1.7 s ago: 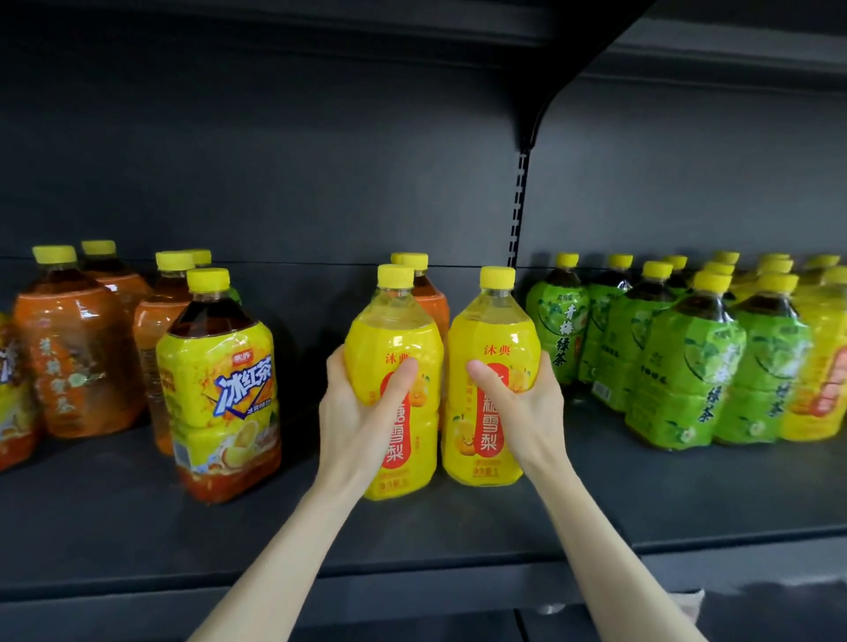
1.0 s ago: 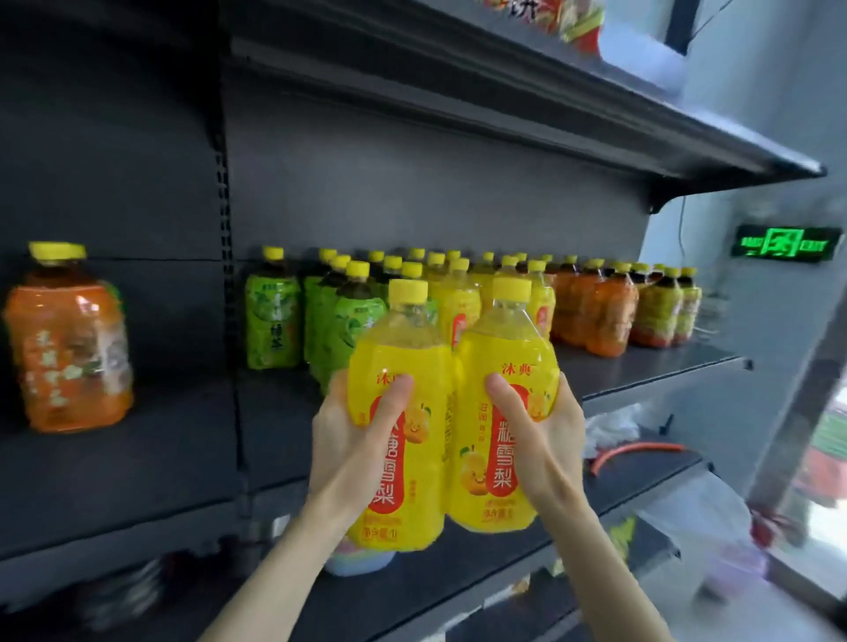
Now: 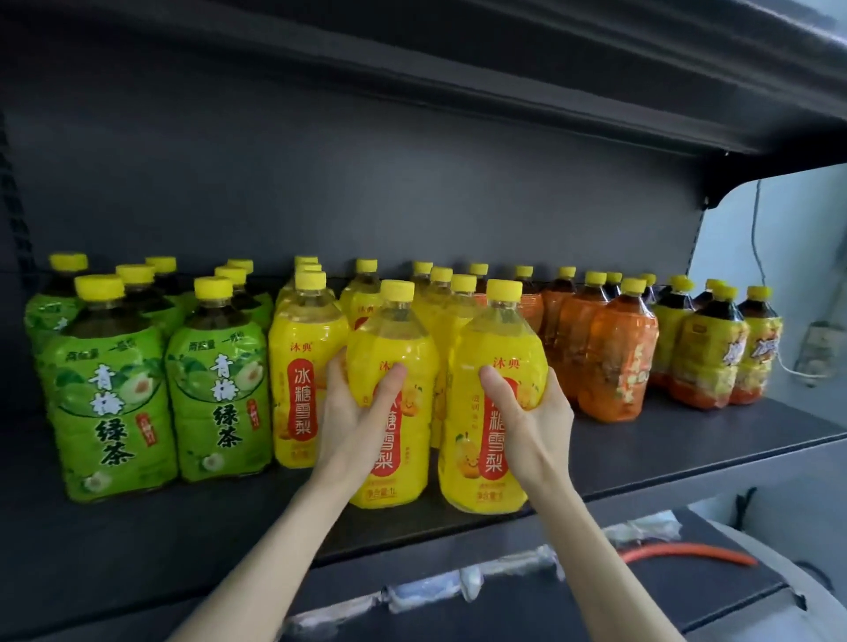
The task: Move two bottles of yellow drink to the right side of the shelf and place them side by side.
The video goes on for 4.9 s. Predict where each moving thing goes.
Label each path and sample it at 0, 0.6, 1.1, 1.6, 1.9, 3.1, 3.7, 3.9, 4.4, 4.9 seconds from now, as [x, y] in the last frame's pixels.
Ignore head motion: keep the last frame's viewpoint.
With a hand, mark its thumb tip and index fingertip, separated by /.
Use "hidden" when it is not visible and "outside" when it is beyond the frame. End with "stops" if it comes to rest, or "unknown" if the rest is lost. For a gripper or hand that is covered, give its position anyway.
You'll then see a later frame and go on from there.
yellow pear drink bottle: [392, 401] [413, 393] [391, 364] [369, 305] [369, 305] [369, 305] [369, 305] [369, 305] hidden hidden
yellow pear drink bottle: [494, 404] [487, 403] [487, 401] [483, 404] [407, 403] [389, 374] [388, 370] [389, 370] [396, 366] [396, 366]
left hand: [402, 360]/[361, 333] [428, 405]/[398, 323] [404, 378]/[378, 310] [369, 350]/[335, 305] [336, 357]/[309, 310] [330, 399]/[313, 313] [333, 398]/[313, 311] [334, 385]/[320, 313] [125, 371]/[125, 344] outside
right hand: [486, 370]/[502, 353] [495, 381]/[501, 357] [492, 378]/[500, 354] [479, 385]/[512, 362] [392, 377]/[438, 353] [377, 407]/[419, 325] [374, 404]/[418, 327] [392, 392]/[420, 328] [242, 340]/[258, 316] outside

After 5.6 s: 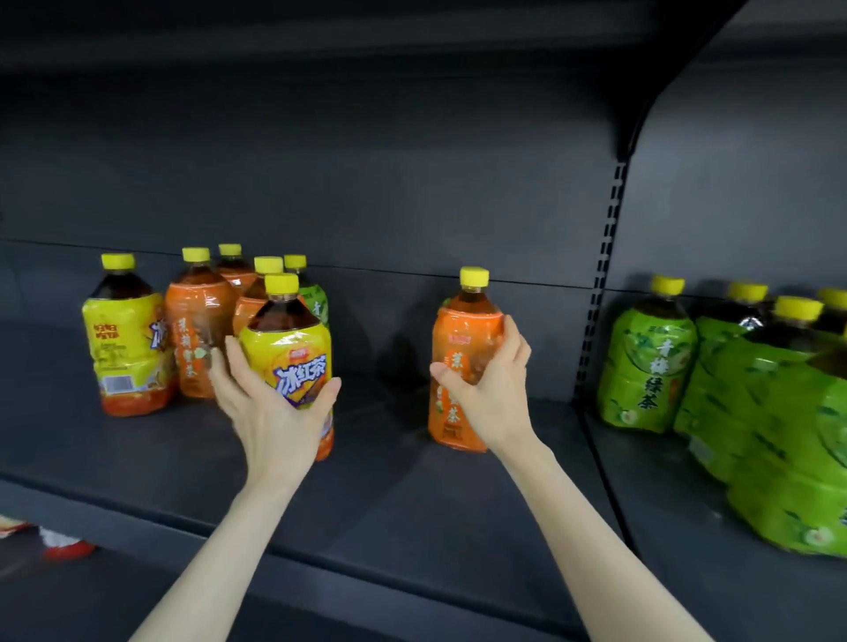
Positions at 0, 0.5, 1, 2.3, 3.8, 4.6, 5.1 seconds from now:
yellow-label iced tea bottle: [287, 371] [329, 361] [319, 374] [191, 372] hidden hidden hidden
left hand: [337, 381]/[233, 338] [372, 369]/[310, 313] [351, 367]/[316, 316] [149, 361]/[90, 347] unknown
right hand: [433, 364]/[501, 314] [436, 357]/[505, 311] [380, 356]/[415, 333] [272, 345]/[291, 344] unknown

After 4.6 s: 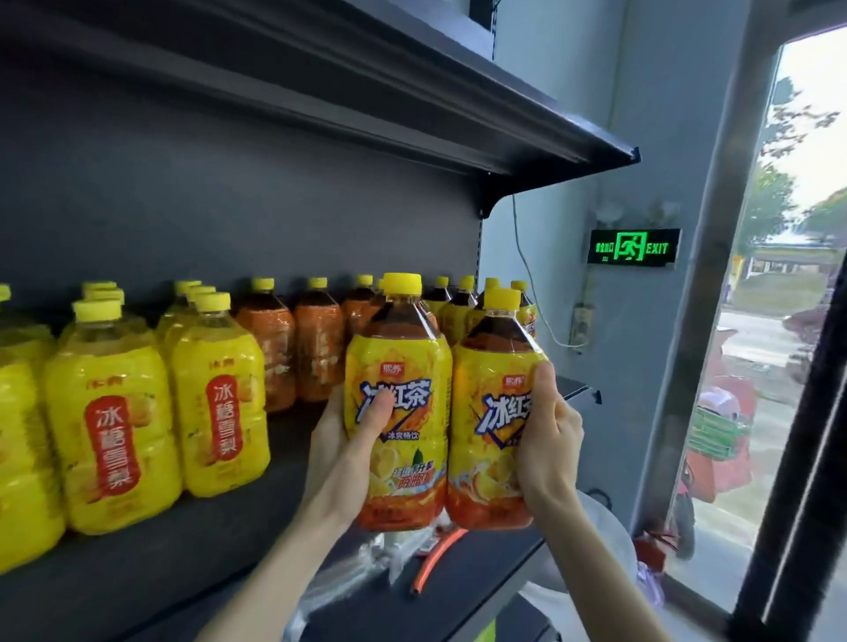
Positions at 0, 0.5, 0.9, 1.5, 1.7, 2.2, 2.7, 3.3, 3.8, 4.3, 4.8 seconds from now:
yellow-label iced tea bottle: [495, 416] [536, 368] [519, 359] [514, 354] [516, 352] [511, 353] [513, 353] [482, 363] [451, 355] [435, 351] [436, 349]
yellow-label iced tea bottle: [397, 408] [516, 353] [509, 347] [510, 344] [484, 341] [447, 334] [438, 333] [494, 304] [494, 304] hidden hidden
left hand: [388, 393]/[385, 368] [508, 344]/[484, 334] [511, 343]/[475, 340] [516, 364]/[471, 348] [488, 360]/[456, 351] [453, 348]/[425, 342] [445, 346]/[415, 341] [513, 341]/[481, 332] [492, 340]/[458, 329] [479, 335]/[435, 329] [479, 340]/[440, 340]
right hand: [542, 364]/[498, 406] [577, 324]/[545, 354] [556, 321]/[529, 345] [546, 335]/[538, 322] [550, 333]/[544, 328] [547, 334]/[533, 330] [546, 332]/[537, 327] [533, 334]/[514, 340] [496, 333]/[503, 299] [492, 339]/[502, 301] [500, 339]/[505, 300]

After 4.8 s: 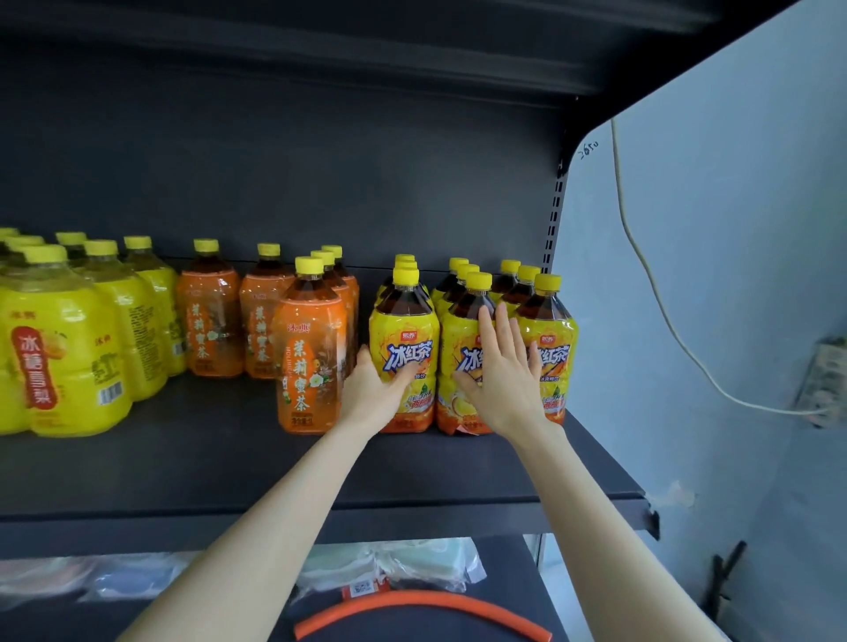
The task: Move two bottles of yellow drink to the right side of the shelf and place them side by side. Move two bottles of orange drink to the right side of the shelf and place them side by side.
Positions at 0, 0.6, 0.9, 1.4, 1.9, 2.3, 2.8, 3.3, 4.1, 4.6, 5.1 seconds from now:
left hand: [415, 356]/[378, 343] [109, 341]/[121, 327] outside outside outside outside outside outside outside outside outside
right hand: [456, 363]/[485, 304] [219, 337]/[242, 310] outside outside outside outside outside outside outside outside outside

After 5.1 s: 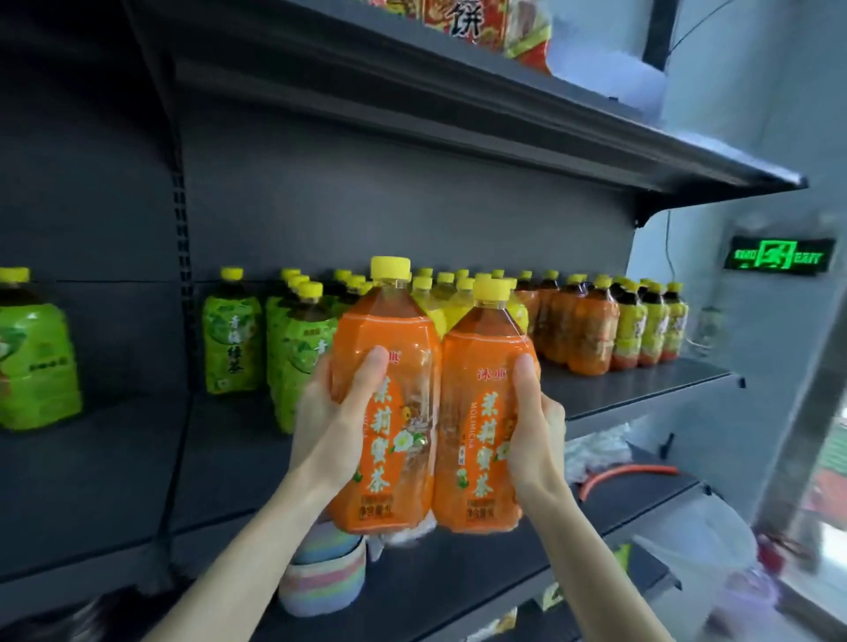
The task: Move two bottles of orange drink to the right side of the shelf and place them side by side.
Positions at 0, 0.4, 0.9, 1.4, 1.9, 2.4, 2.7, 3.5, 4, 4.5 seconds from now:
orange jasmine tea bottle: [483, 413] [581, 368] [651, 353] [635, 343] [625, 341] [629, 338] [626, 339] [626, 340] [603, 341] [574, 333]
orange jasmine tea bottle: [385, 404] [518, 357] [607, 347] [603, 344] [592, 339] [561, 327] [548, 323] [584, 317] [584, 317] hidden
left hand: [379, 353]/[380, 346] [528, 320]/[513, 318] [626, 320]/[596, 315] [632, 320]/[584, 319] [611, 336]/[574, 327] [574, 323]/[545, 319] [559, 319]/[529, 316] [582, 328]/[573, 326] [623, 324]/[582, 320] [594, 324]/[557, 319]
right hand: [516, 361]/[475, 396] [614, 325]/[574, 357] [684, 320]/[646, 345] [663, 316]/[634, 339] [658, 317]/[626, 342] [654, 316]/[639, 325] [650, 316]/[638, 325] [650, 320]/[638, 330] [632, 316]/[612, 322] [604, 318]/[614, 293]

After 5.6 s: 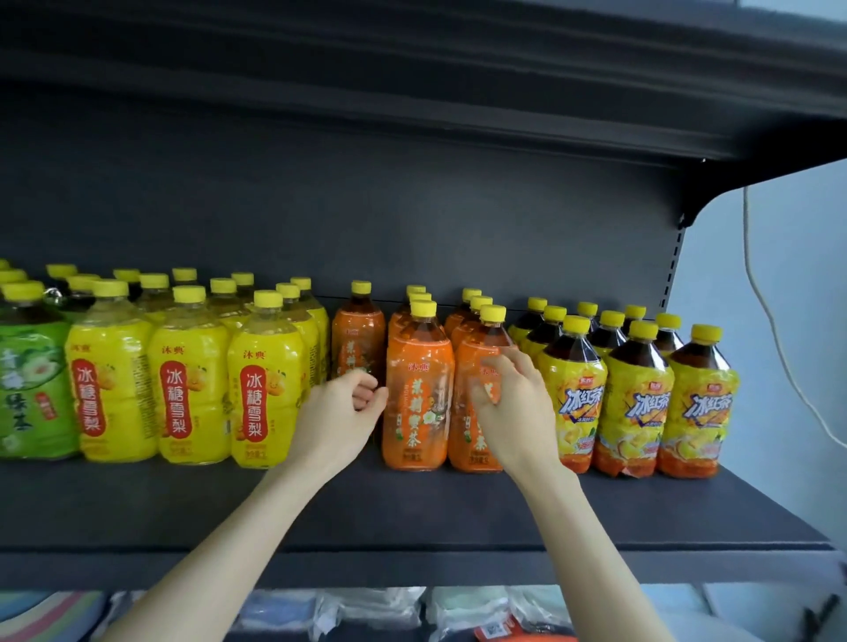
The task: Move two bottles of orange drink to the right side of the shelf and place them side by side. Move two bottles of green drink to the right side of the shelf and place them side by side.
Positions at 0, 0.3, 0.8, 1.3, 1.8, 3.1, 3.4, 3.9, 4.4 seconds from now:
left hand: [385, 386]/[377, 381] [209, 367]/[217, 355] outside outside outside outside outside outside outside
right hand: [477, 372]/[483, 353] [324, 341]/[332, 331] outside outside outside outside outside outside outside

